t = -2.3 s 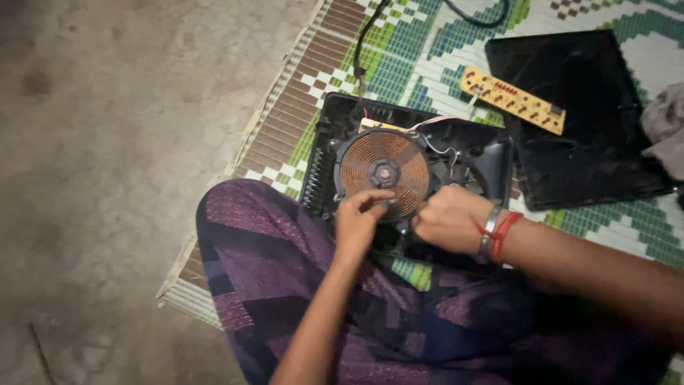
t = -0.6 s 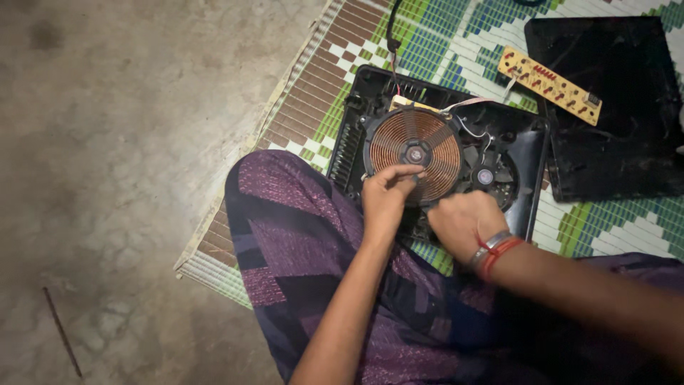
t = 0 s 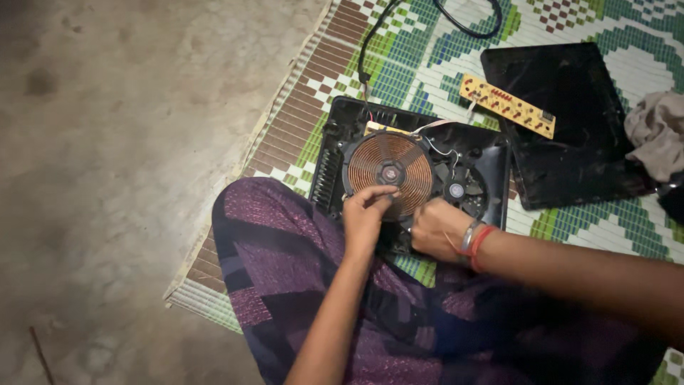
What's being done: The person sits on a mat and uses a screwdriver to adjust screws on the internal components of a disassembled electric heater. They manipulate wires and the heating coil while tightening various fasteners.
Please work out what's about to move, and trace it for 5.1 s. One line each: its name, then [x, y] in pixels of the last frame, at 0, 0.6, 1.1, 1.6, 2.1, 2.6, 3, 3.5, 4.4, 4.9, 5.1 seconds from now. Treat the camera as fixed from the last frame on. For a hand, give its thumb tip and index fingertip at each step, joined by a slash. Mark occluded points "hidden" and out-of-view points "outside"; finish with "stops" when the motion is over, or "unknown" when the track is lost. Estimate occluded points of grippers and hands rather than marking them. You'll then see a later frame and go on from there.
yellow-handled screwdriver: hidden hidden hidden [538, 205] [538, 215] [532, 198] [511, 244] hidden hidden hidden hidden
small silver screw: hidden hidden hidden hidden hidden hidden hidden hidden [478, 168] [443, 153] [437, 159]
left hand: [389, 199]/[394, 188] [385, 199]/[391, 187] [387, 207]/[392, 197] [405, 227]/[401, 217] [408, 235]/[396, 203] [401, 160]/[401, 145] [396, 150]/[392, 135] [568, 241]/[577, 193] [416, 156]/[420, 144] [422, 168]/[421, 155] [425, 167]/[424, 157]
right hand: [428, 239]/[435, 236] [412, 233]/[422, 235] [421, 223]/[428, 224] [531, 223]/[519, 213] [527, 210]/[519, 201] [520, 207]/[519, 199] [537, 212]/[534, 213] [566, 189]/[517, 169] [487, 178]/[483, 170] [449, 157]/[449, 150] [444, 161]/[443, 155]

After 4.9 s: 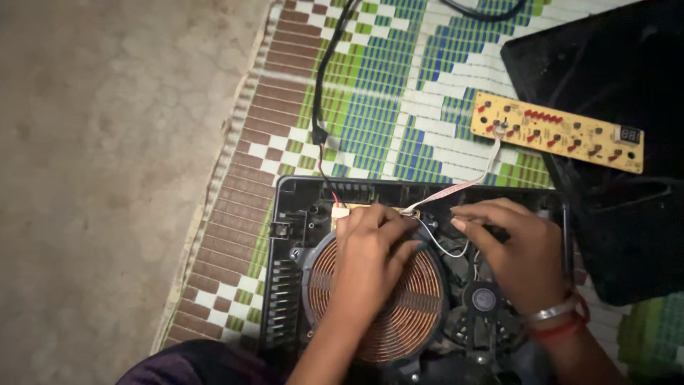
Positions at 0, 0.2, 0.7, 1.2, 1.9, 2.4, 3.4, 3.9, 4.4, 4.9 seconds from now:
small silver screw: [450, 217] [440, 226] [437, 229] [436, 229] [443, 227] [439, 233] [435, 228] stops
left hand: [415, 248]/[412, 225] [419, 248]/[417, 230] [415, 252]/[418, 237] stops
right hand: [459, 225]/[459, 210] [451, 230]/[450, 217] [448, 239]/[446, 225] [447, 239]/[448, 224] [452, 237]/[450, 221] [447, 238]/[455, 206] [444, 233]/[466, 205] [440, 238]/[461, 209] stops

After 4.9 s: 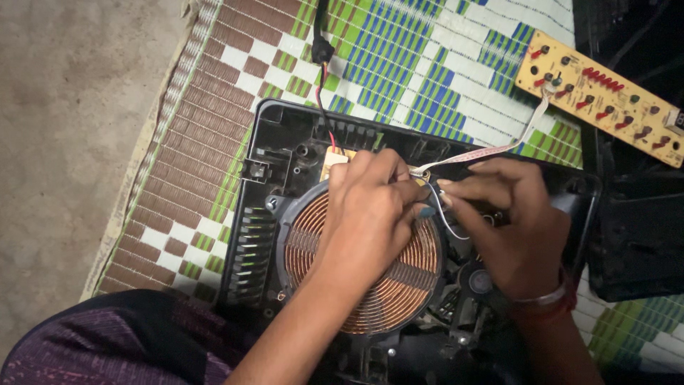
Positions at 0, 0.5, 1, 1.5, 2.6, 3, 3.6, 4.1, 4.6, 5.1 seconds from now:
yellow-handled screwdriver: hidden hidden hidden [600, 365] [600, 365] [670, 310] outside outside hidden hidden
left hand: [418, 212]/[427, 194] [417, 210]/[425, 193] [422, 211]/[427, 192] [405, 185]/[411, 171] [401, 167]/[381, 124] [402, 167]/[383, 126] [413, 167]/[375, 152] [429, 190]/[368, 143] [432, 198]/[381, 142] [430, 198]/[382, 143]
right hand: [449, 196]/[483, 168] [445, 200]/[488, 143] [531, 170]/[611, 114] [642, 276]/[670, 242] [555, 290]/[559, 276] [621, 262]/[616, 247] [605, 241]/[620, 223] [644, 228]/[653, 225] [575, 212]/[586, 192] [455, 151]/[458, 137]

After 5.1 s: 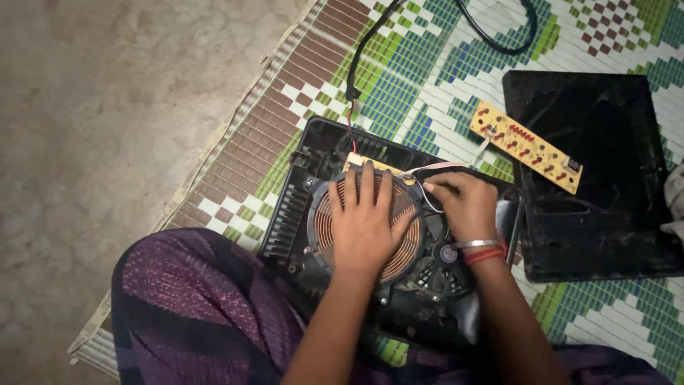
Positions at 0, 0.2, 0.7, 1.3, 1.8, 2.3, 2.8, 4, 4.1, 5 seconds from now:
yellow-handled screwdriver: hidden hidden hidden [506, 310] [504, 316] [570, 257] [549, 190] [515, 184] [525, 180] [484, 203]
right hand: [429, 186]/[431, 178] [425, 187]/[428, 177] [430, 189]/[424, 183] [529, 256]/[528, 247] [494, 275]/[496, 258] [555, 264]/[570, 250] [544, 183]/[575, 157] [522, 178]/[522, 163] [535, 179]/[545, 163] [456, 194]/[464, 185]

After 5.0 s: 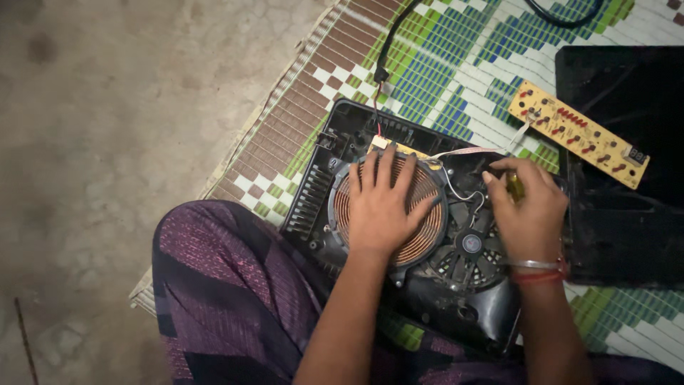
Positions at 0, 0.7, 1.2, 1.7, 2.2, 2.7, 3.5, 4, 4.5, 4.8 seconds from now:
yellow-handled screwdriver: [513, 185] [467, 175] [468, 175] [474, 173] [560, 161] [584, 147] outside [670, 204] [599, 168] [552, 139]
small silver screw: [450, 171] [450, 171] [450, 171] [450, 171] [450, 171] [506, 153] [569, 170] [560, 176] [506, 166] [472, 154]
right hand: [489, 176]/[500, 166] [449, 173]/[455, 161] [451, 171]/[455, 163] [454, 168]/[459, 160] [547, 162]/[553, 140] [617, 148]/[656, 125] outside outside [617, 170]/[644, 146] [562, 141]/[582, 117]

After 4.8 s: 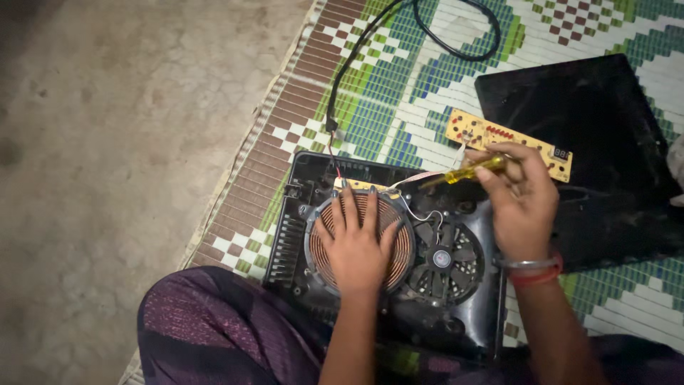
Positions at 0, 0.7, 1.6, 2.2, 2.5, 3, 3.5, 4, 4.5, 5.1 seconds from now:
yellow-handled screwdriver: [465, 173] [494, 164] [460, 177] [441, 186] [442, 186] [440, 187] [438, 188] [436, 188] [434, 183] [441, 193]
small silver screw: [421, 188] [447, 172] [421, 188] [407, 200] stops
right hand: [482, 170]/[491, 149] [516, 168]/[523, 142] [474, 173]/[486, 152] [454, 181]/[463, 160] [452, 182]/[462, 160] [452, 181]/[461, 162] [449, 182]/[458, 162] [443, 180]/[451, 160] [433, 182]/[432, 167] [451, 189]/[462, 173]

